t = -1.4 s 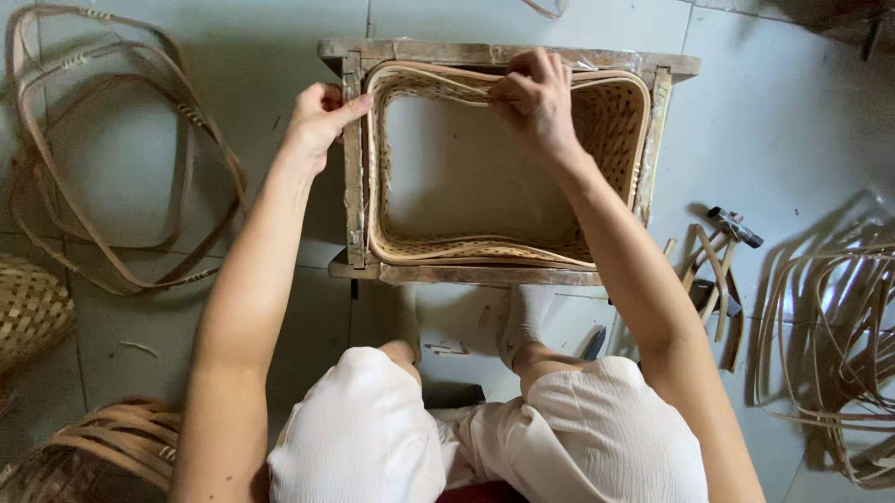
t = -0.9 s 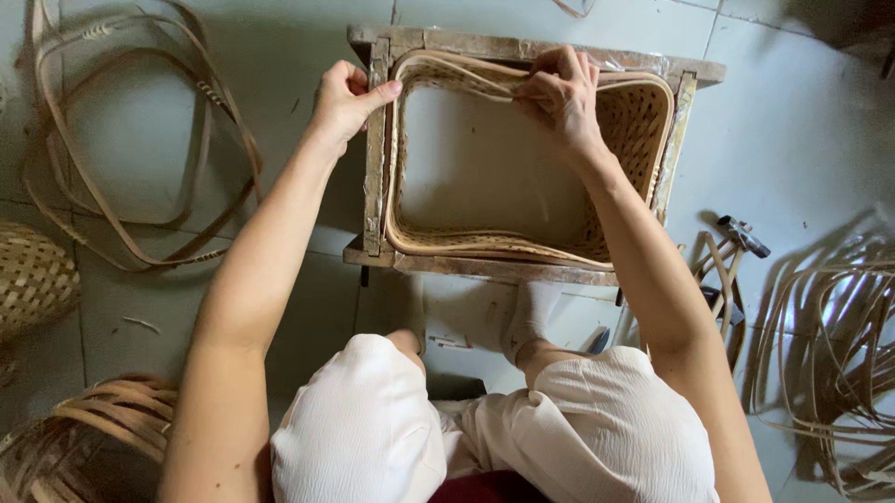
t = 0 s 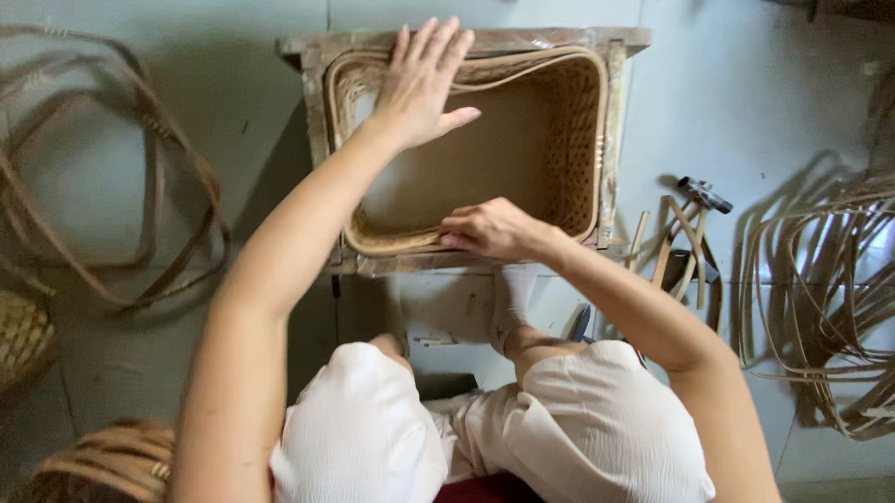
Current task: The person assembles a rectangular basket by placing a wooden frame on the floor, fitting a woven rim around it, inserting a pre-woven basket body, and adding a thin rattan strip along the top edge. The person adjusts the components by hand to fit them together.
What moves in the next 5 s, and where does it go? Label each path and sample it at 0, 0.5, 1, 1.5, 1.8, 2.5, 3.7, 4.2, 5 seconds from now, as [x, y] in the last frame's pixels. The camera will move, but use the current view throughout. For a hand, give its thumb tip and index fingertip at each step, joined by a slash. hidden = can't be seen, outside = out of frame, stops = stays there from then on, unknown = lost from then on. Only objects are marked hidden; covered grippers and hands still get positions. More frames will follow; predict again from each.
thin rattan rim hoop: [468, 151] [467, 154] [466, 152] [450, 149] [451, 149] [451, 150] [467, 140] [466, 140] [468, 157]
left hand: [475, 109]/[460, 27] [511, 95]/[482, 33] [504, 94]/[488, 26] [482, 239]/[480, 220] [480, 269]/[483, 217] [486, 237]/[482, 224] [487, 253]/[484, 224] [482, 255]/[487, 224] [478, 259]/[499, 238]
right hand: [444, 242]/[449, 233] [444, 247]/[450, 238] [455, 243]/[455, 216] [570, 225]/[573, 222] [574, 228]/[567, 221] [575, 229]/[575, 218] [327, 138]/[345, 149] [332, 140]/[347, 147] [537, 195]/[533, 176]

